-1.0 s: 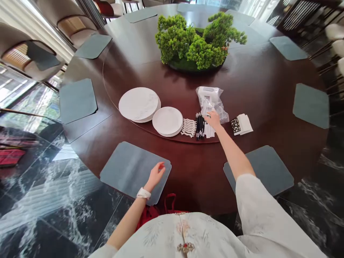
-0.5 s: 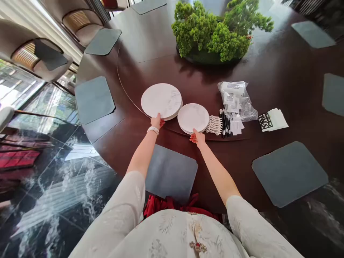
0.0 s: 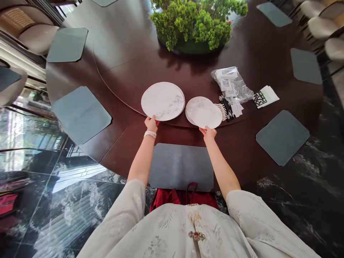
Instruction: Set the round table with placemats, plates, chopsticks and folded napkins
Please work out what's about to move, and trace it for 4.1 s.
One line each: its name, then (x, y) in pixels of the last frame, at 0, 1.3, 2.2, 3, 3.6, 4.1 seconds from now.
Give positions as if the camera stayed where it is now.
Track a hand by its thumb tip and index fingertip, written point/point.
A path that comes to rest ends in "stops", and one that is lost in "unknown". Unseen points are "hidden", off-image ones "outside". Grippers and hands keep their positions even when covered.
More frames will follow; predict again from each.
large white plate: (162, 101) (183, 169) (184, 166) stops
small white plate: (205, 114) (183, 168) stops
white ceramic chopstick rest: hidden hidden hidden (210, 126) (207, 157) (208, 160)
left hand: (154, 116)/(153, 118) (165, 169)/(166, 174) (184, 143)/(180, 134) (182, 135)/(174, 122) (161, 130)/(156, 117) (155, 127)/(148, 114)
right hand: (206, 126)/(209, 125) (178, 156)/(178, 156) (213, 147)/(214, 143) (214, 128)/(212, 127) (212, 162)/(210, 156) (214, 163)/(211, 159)

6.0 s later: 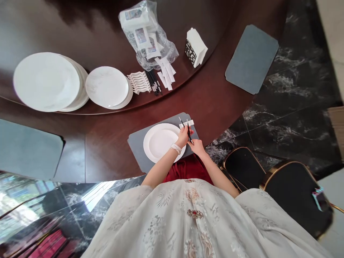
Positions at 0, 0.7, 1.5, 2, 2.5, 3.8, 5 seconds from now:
slim white toothpick packet: hidden hidden hidden (161, 82) (192, 137) (193, 142) (193, 142)
white printed wet wipe packet: hidden hidden hidden hidden hidden (151, 49) (146, 165)
left hand: (186, 124)/(189, 127) (183, 127)/(185, 119) (172, 123)/(172, 112) (147, 116)/(139, 101) (149, 117)/(139, 101) (144, 116)/(139, 103) (154, 169)/(157, 170)
right hand: (188, 142)/(189, 145) (195, 142)/(193, 137) (192, 142)/(191, 138) (165, 87)/(167, 88) (195, 141)/(195, 145) (152, 41)/(153, 51) (154, 170)/(145, 163)

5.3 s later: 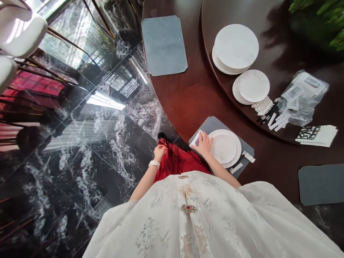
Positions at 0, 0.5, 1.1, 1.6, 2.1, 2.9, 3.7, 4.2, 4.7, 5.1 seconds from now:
large white plate: (236, 46) (236, 46) (230, 41) (219, 16) (173, 14) (161, 39) stops
small white plate: (254, 85) (254, 85) (254, 85) (235, 73) (212, 57) (160, 40) (162, 38) stops
white ceramic chopstick rest: hidden hidden hidden hidden hidden hidden hidden (187, 56) (173, 68) (174, 66)
left hand: (166, 147)/(166, 146) (159, 89)/(161, 88) (209, 42)/(206, 49) (205, 5)/(205, 10) outside/(164, 1) (156, 29)/(153, 28) (189, 25)/(200, 14) (183, 15)/(187, 18) (157, 31)/(155, 32) (156, 30)/(155, 30)
right hand: (192, 144)/(200, 132) (207, 95)/(217, 89) (205, 81)/(218, 76) (224, 58)/(218, 57) (199, 49)/(197, 52) (162, 53)/(162, 55) (205, 46)/(211, 45) (186, 58)/(185, 57) (172, 71)/(175, 71) (173, 68)/(176, 67)

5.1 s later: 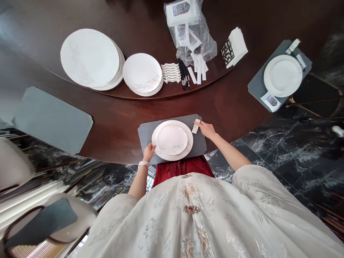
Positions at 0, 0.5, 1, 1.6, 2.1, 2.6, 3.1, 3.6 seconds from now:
pair of black chopsticks: hidden hidden (186, 76) (194, 139) (195, 137) (194, 138) stops
slim white toothpick packet: hidden hidden hidden hidden hidden hidden (201, 74) (195, 92)
left hand: (156, 146)/(155, 148) (151, 142)/(150, 145) (159, 122)/(160, 122) (190, 128)/(192, 123) (192, 126)/(195, 123) (188, 125)/(192, 120) (172, 109)/(166, 93) unknown
right hand: (201, 127)/(196, 124) (194, 113)/(195, 113) (185, 90)/(187, 87) (197, 154)/(196, 155) (198, 150)/(196, 150) (195, 148)/(196, 147) (198, 92)/(196, 92) (195, 97)/(196, 100)

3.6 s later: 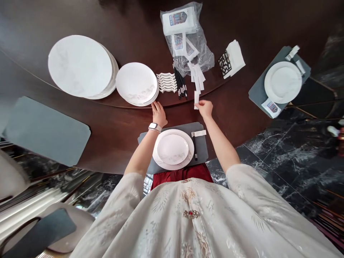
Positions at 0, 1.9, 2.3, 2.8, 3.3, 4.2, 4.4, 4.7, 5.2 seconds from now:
large white plate: (80, 66) (80, 66) (80, 66) (80, 66) (80, 66) (80, 66) (71, 63) (55, 61) (10, 66)
small white plate: (137, 83) (137, 83) (137, 83) (137, 83) (137, 83) (137, 83) (137, 83) (137, 83) (88, 88)
slim white toothpick packet: (196, 100) (195, 153) stops
white printed wet wipe packet: hidden (165, 64) (152, 156) (148, 169) (146, 170) (141, 166) stops
dark wooden turntable: (126, 32) (126, 32) (126, 32) (126, 32) (126, 32) outside outside (32, 0) (32, 0)
right hand: (196, 105)/(198, 107) (174, 54)/(171, 58) (162, 145)/(162, 142) (156, 170)/(147, 161) (154, 170)/(144, 157) (103, 119)/(102, 104) (94, 117)/(94, 102) (75, 99)/(85, 98) (73, 102)/(78, 102)

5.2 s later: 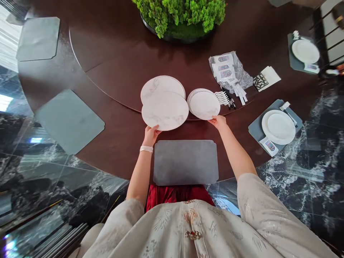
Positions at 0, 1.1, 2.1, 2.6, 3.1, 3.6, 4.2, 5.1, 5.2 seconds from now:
large white plate: (165, 110) (190, 162) (186, 161) stops
small white plate: (205, 105) (187, 161) stops
pair of black chopsticks: hidden hidden hidden hidden hidden (207, 103) (215, 120) (207, 160) (207, 161)
left hand: (159, 124)/(158, 120) (183, 177)/(180, 181) (168, 164)/(167, 168) (166, 167)/(166, 168) (167, 166)/(168, 167) (164, 161)/(163, 166) (176, 150)/(178, 150) (204, 148)/(208, 148) (204, 151)/(209, 150)

